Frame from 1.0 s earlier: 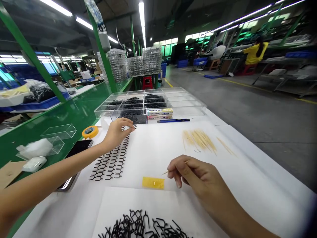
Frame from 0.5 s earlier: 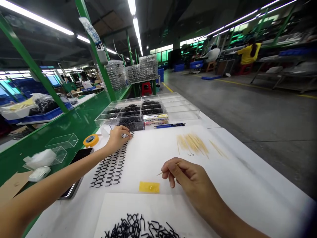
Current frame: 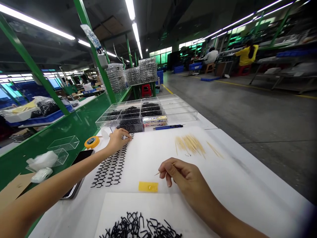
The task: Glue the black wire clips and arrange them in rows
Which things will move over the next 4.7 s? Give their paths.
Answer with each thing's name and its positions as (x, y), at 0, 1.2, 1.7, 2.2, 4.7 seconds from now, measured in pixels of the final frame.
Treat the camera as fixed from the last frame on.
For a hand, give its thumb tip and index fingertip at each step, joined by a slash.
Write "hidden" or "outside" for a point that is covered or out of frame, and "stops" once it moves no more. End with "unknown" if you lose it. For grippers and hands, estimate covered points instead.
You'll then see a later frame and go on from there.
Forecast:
right hand: (163, 161)/(160, 173) (161, 157)/(160, 156) (160, 158)/(159, 154) (156, 162)/(156, 155) (160, 170)/(158, 167)

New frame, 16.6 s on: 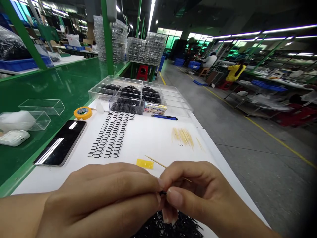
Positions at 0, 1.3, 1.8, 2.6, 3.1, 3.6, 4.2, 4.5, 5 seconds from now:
wooden toothpick: (162, 166) (166, 158) (162, 138) (152, 158) stops
black Y-shaped wire clip: (162, 194) (156, 183) (151, 176) (147, 171) stops
right hand: (160, 194)/(160, 197) (161, 179)/(159, 184) (165, 145)/(153, 141) (148, 148)/(152, 161) (149, 148)/(153, 161) (149, 148)/(153, 164) (149, 147)/(153, 163) (150, 146)/(153, 162) (147, 149)/(152, 162)

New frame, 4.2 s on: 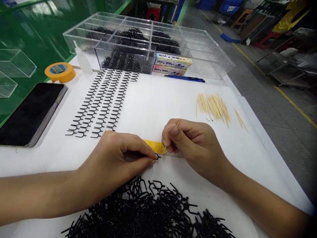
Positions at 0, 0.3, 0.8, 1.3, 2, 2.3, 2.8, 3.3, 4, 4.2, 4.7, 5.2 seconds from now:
wooden toothpick: (169, 141) (169, 140) (167, 137) (170, 140) (168, 141) (173, 134) (169, 140) (167, 142) (174, 142) (172, 147) (169, 146) (169, 144)
left hand: (151, 160)/(159, 161) (151, 159)/(160, 160) (151, 159)/(160, 160) (150, 158)/(158, 159) (149, 160)/(158, 161) (149, 160)/(158, 161) (150, 160)/(157, 161) (149, 160)/(158, 161) (154, 157)/(160, 161) (154, 153)/(158, 159) (151, 154)/(156, 159) (151, 153)/(156, 158)
right hand: (164, 123)/(169, 149) (166, 121)/(169, 148) (159, 125)/(166, 146) (166, 123)/(170, 149) (161, 126)/(167, 151) (166, 121)/(172, 145) (163, 124)/(169, 151) (161, 128)/(168, 153) (178, 118)/(179, 150) (177, 123)/(176, 155) (174, 131)/(172, 158) (172, 125)/(172, 153)

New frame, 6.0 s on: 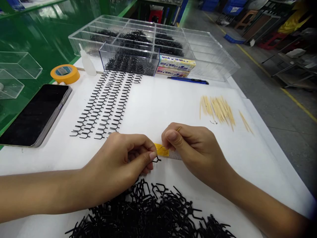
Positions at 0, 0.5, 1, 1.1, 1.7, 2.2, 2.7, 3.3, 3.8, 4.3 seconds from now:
wooden toothpick: (169, 142) (172, 147) (171, 148) (171, 147) (171, 148) hidden hidden hidden hidden hidden
left hand: (155, 154)/(159, 160) (154, 154)/(159, 160) (153, 155)/(159, 160) (153, 155)/(159, 159) (154, 155)/(159, 161) (165, 153)/(162, 155) unknown
right hand: (163, 129)/(169, 150) (176, 128)/(177, 158) (174, 135)/(174, 159) stops

